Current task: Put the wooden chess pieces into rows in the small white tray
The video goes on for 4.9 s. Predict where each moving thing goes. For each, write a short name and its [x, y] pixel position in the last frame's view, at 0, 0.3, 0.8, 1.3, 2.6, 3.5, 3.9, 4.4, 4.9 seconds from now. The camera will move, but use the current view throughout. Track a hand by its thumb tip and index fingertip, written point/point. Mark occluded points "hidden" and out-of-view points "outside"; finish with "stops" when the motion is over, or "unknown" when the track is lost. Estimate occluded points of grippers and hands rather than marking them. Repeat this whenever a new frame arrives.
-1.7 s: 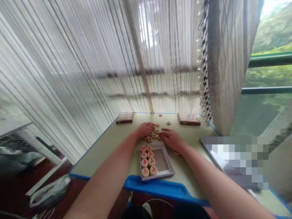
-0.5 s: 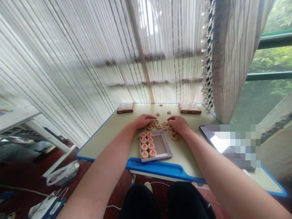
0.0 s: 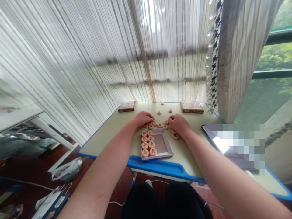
round wooden chess piece: hidden [150, 119] [154, 112] [159, 114] [160, 136] [160, 133] stops
round wooden chess piece: [176, 136] [176, 136] [176, 136] [176, 136] [176, 136] [176, 136] [176, 136] [176, 136] [173, 130]
left hand: [154, 120]/[153, 119] [152, 119]/[152, 116] [154, 113]/[153, 110] [158, 115]/[158, 113] [157, 124]/[157, 121] [153, 118]/[152, 118] [152, 118]/[151, 118] [150, 122]/[150, 118] [145, 126]/[147, 116]
right hand: [170, 119]/[169, 120] [170, 119]/[169, 121] [167, 118]/[166, 116] [161, 119]/[160, 114] [162, 138]/[160, 135] [162, 135]/[161, 133] [162, 135]/[162, 133] [178, 128]/[179, 124] [172, 130]/[172, 128]

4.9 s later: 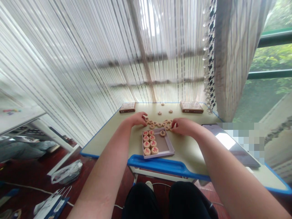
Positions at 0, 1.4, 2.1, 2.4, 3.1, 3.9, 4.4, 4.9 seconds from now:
round wooden chess piece: [174, 128] [167, 120] [165, 122] [166, 127] [162, 139] stops
round wooden chess piece: [146, 119] [151, 116] [158, 118] [162, 128] [162, 132] [163, 132] hidden hidden
left hand: [147, 126]/[148, 116] [153, 117]/[153, 113] [158, 122]/[160, 116] [151, 110]/[151, 107] [149, 107]/[150, 108] [147, 105]/[150, 107] [146, 109]/[149, 107] [143, 107]/[147, 107]
right hand: [173, 129]/[173, 127] [166, 120]/[165, 118] [160, 123]/[160, 119] [163, 130]/[162, 126] [164, 132]/[162, 132] [164, 133]/[162, 132] [164, 141]/[162, 139] [165, 142]/[163, 139]

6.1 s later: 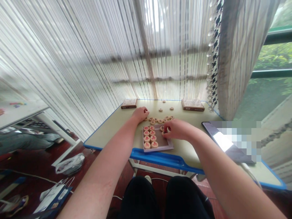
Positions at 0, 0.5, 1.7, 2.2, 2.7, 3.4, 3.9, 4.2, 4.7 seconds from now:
round wooden chess piece: hidden [150, 118] [157, 116] [163, 114] [162, 111] [162, 123] [162, 123] [162, 128] [162, 128]
left hand: [149, 112]/[147, 111] [147, 118]/[153, 114] [159, 118]/[158, 113] [162, 118]/[163, 112] [161, 115]/[162, 111] [161, 125]/[162, 120] [160, 127]/[163, 120] [159, 120]/[161, 116] [155, 117]/[154, 117]
right hand: [165, 135]/[167, 132] [169, 118]/[168, 111] [166, 115]/[164, 114] [166, 113]/[165, 113] [165, 112]/[164, 111] [165, 125]/[164, 124] [164, 127]/[164, 126] stops

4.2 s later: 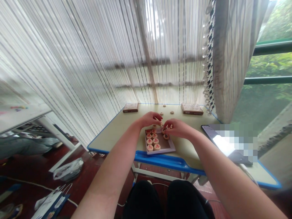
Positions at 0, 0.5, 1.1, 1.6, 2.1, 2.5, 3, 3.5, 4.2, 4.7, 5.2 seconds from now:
round wooden chess piece: hidden hidden hidden hidden [154, 121] [157, 120] [162, 119] [167, 124] [167, 135] stops
left hand: [160, 123]/[162, 119] [156, 120]/[155, 120] [157, 122]/[156, 121] [157, 122]/[155, 121] [157, 122]/[155, 120] [158, 120]/[158, 117] [160, 121]/[162, 119] [157, 112]/[158, 110] [154, 115]/[154, 113] stops
right hand: [165, 130]/[165, 128] [166, 132]/[164, 129] [166, 131]/[164, 128] [166, 132]/[163, 128] [165, 131]/[164, 128] [166, 128]/[165, 125] [164, 124]/[162, 118] [168, 128]/[170, 127] [166, 137]/[170, 134] stops

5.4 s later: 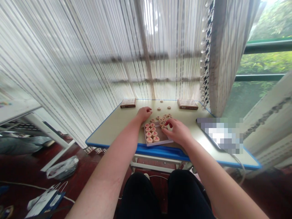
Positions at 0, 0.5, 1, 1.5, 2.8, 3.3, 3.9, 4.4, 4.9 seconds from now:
round wooden chess piece: hidden hidden [171, 113] [172, 115] [174, 126] [171, 136] [169, 139] stops
left hand: [152, 112]/[152, 110] [156, 112]/[155, 113] [157, 114]/[156, 113] [154, 117]/[153, 116] [144, 115]/[142, 111] [144, 122]/[144, 120] [140, 119]/[139, 118] stops
right hand: [165, 129]/[166, 127] [178, 105]/[174, 102] [172, 113]/[169, 111] [174, 116]/[172, 115] [173, 129]/[170, 124] [170, 139]/[167, 137] [169, 142]/[167, 142] [168, 143]/[165, 140] [167, 144]/[165, 141]

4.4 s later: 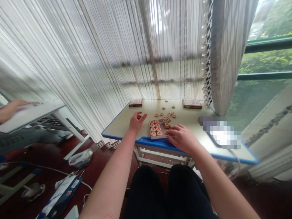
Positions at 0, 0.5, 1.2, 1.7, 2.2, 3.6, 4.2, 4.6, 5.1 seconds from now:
left hand: [146, 115]/[142, 113] [145, 115]/[143, 115] [147, 117]/[147, 117] [147, 116]/[146, 116] [147, 116]/[146, 117] [147, 116]/[146, 121] [147, 117]/[146, 121] [148, 118]/[147, 115] [145, 120]/[147, 119]
right hand: [169, 136]/[167, 134] [168, 137]/[166, 134] [169, 136]/[168, 134] [168, 137]/[167, 134] [167, 136]/[167, 133] [170, 138]/[167, 132] [171, 138]/[168, 132] [175, 121]/[171, 119] [170, 115]/[167, 116]

